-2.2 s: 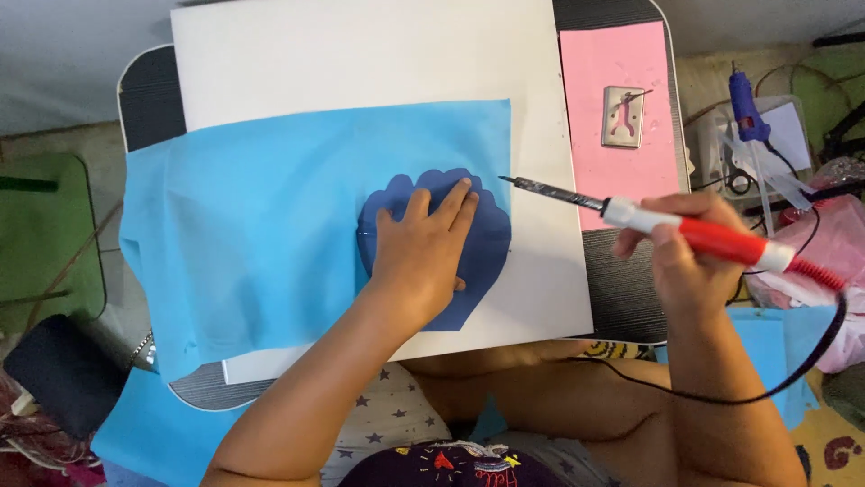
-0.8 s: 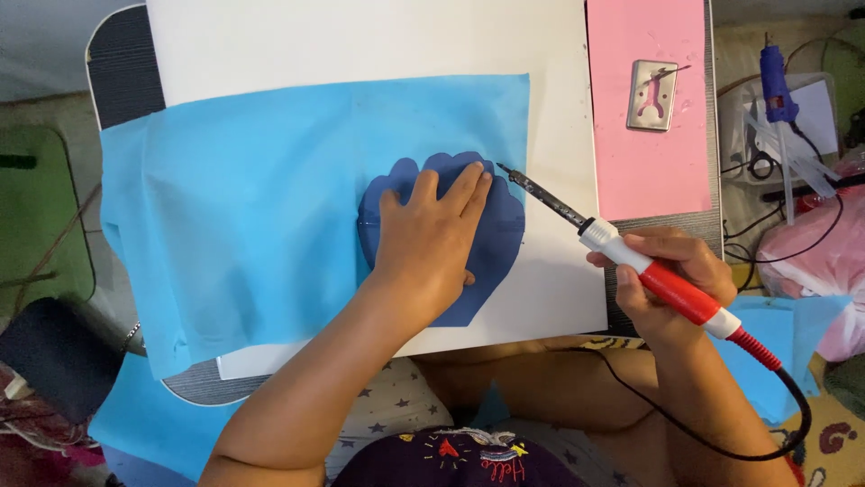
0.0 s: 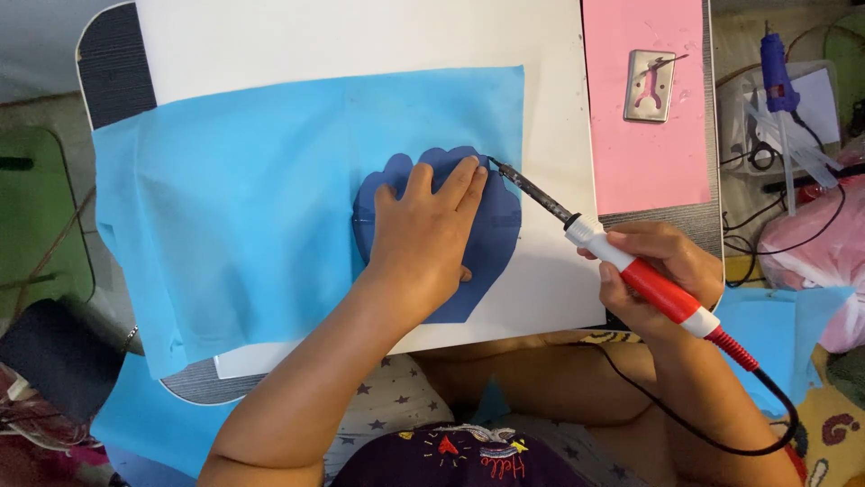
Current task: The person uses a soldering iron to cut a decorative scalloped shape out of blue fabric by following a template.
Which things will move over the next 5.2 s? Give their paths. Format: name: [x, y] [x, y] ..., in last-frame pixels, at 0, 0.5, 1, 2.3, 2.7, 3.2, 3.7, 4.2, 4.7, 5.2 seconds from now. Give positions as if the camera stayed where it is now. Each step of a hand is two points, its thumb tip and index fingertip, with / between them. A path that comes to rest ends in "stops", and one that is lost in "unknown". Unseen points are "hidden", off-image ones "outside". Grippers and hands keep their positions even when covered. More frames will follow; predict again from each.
red and white soldering iron: [612, 256] [599, 268] [579, 282] [624, 245] [654, 164] [643, 106] [641, 115] [640, 122] [642, 128] [648, 161]
left hand: [462, 266]/[474, 170] [459, 267]/[474, 170] [459, 269]/[474, 170] [459, 270]/[476, 172] [460, 269]/[473, 168] [458, 268]/[469, 167] [456, 268]/[471, 167] [453, 268]/[470, 167] [453, 265]/[486, 180] [453, 267]/[485, 183]
right hand: [600, 263]/[621, 240] [591, 278]/[605, 254] [575, 292]/[590, 266] [615, 263]/[628, 231] [666, 203]/[656, 155] [676, 127]/[638, 95] [662, 140]/[635, 102] [657, 145]/[634, 110] [656, 151]/[638, 116] [656, 185]/[647, 155]

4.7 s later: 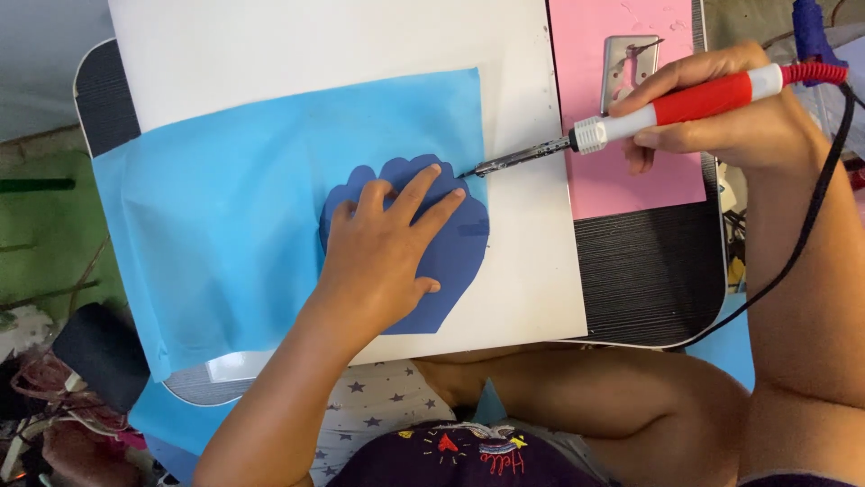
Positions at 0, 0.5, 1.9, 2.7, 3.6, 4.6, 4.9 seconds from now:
red and white soldering iron: [629, 123] [634, 161] [636, 231] [629, 177] [630, 151] [626, 218] [616, 244]
right hand: [647, 148]/[623, 109] [644, 188]/[632, 154] [633, 251]/[638, 216] [639, 202]/[628, 165] [644, 177]/[633, 138] [627, 239]/[626, 204] [616, 265]/[619, 229]

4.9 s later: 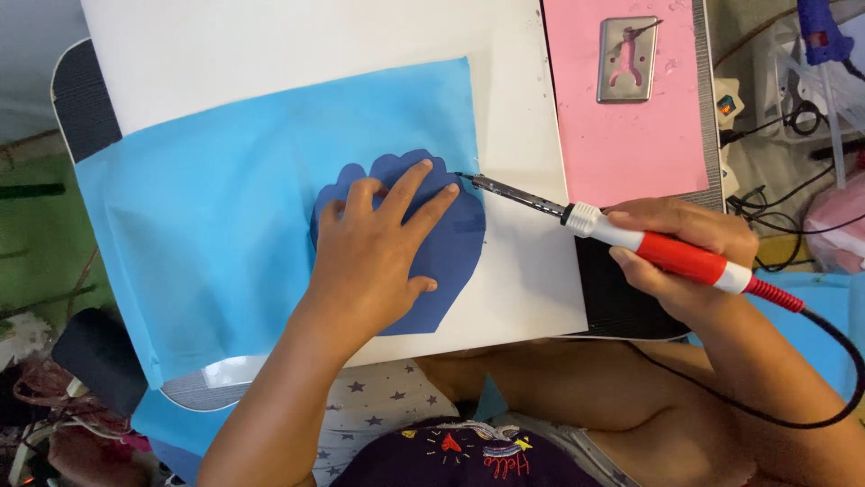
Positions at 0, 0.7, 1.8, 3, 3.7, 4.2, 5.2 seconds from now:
red and white soldering iron: [618, 234] [592, 279] [584, 296] [635, 225] [639, 202] [645, 209] [619, 292]
right hand: [618, 256]/[621, 218] [583, 292]/[597, 264] [573, 307]/[594, 284] [640, 256]/[635, 218] [643, 229]/[637, 191] [648, 237]/[644, 201] [611, 311]/[621, 278]

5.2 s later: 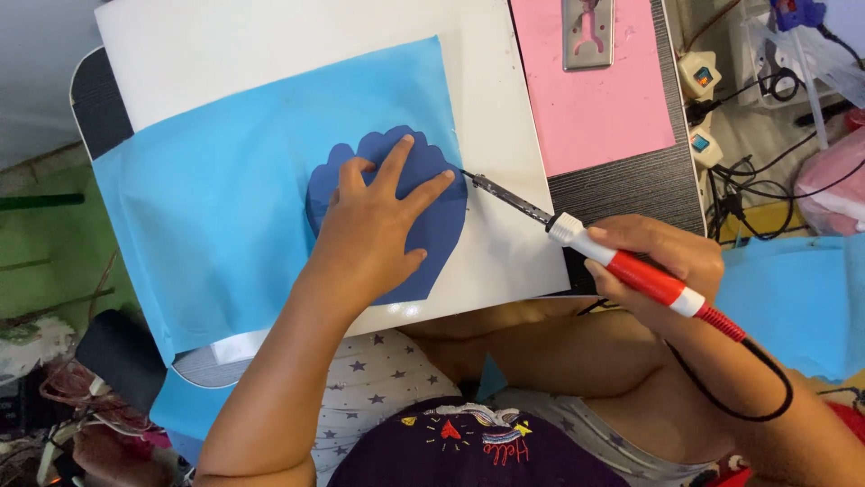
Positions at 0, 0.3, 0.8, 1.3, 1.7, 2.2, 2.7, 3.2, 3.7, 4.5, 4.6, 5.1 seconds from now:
red and white soldering iron: [595, 250] [590, 264] [564, 294] [556, 309] [565, 312] [604, 196] [562, 215] [573, 174] [582, 125] [557, 236] [557, 238] [581, 212]
right hand: [589, 270]/[595, 236] [584, 284]/[594, 250] [555, 313]/[570, 284] [548, 329]/[559, 294] [570, 347]/[575, 298] [607, 214]/[619, 190] [557, 231]/[576, 206] [573, 192]/[582, 164] [598, 150]/[597, 113] [556, 255]/[568, 223] [556, 256]/[568, 226] [582, 238]/[593, 203]

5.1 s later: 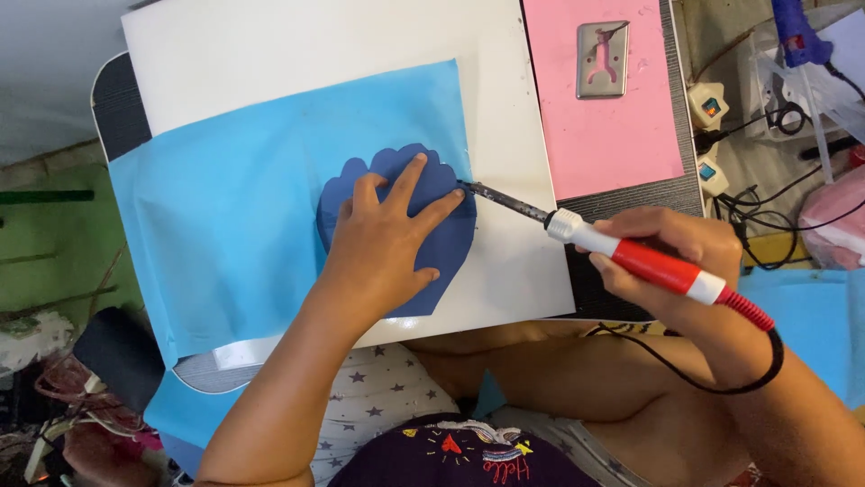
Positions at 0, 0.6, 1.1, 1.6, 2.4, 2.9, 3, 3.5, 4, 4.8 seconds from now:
red and white soldering iron: [597, 241] [616, 221] [620, 236] [602, 231] [600, 264] [608, 262] [607, 259] [601, 250] [604, 262] [599, 290]
right hand: [598, 267]/[611, 233] [622, 246]/[630, 215] [624, 264]/[634, 229] [604, 257]/[613, 223] [598, 285]/[614, 255] [605, 282]/[622, 253] [606, 279]/[622, 250] [600, 270]/[614, 240] [603, 280]/[619, 250] [595, 307]/[617, 279]

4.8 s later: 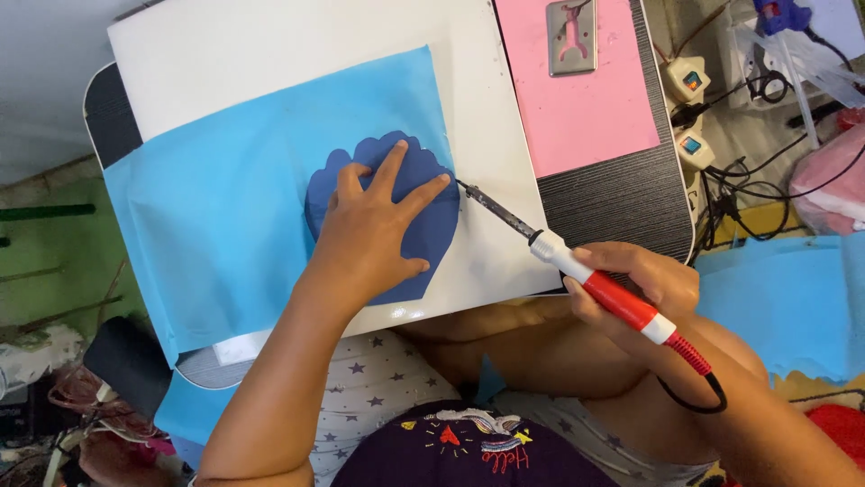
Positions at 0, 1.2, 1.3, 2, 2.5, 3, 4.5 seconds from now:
red and white soldering iron: [573, 266] outside outside outside outside outside outside
left hand: [416, 265]/[441, 181] [421, 254]/[407, 162] [418, 252]/[402, 162] [403, 244]/[397, 163] [402, 243]/[398, 164] [407, 248]/[398, 164] [418, 254]/[401, 161]

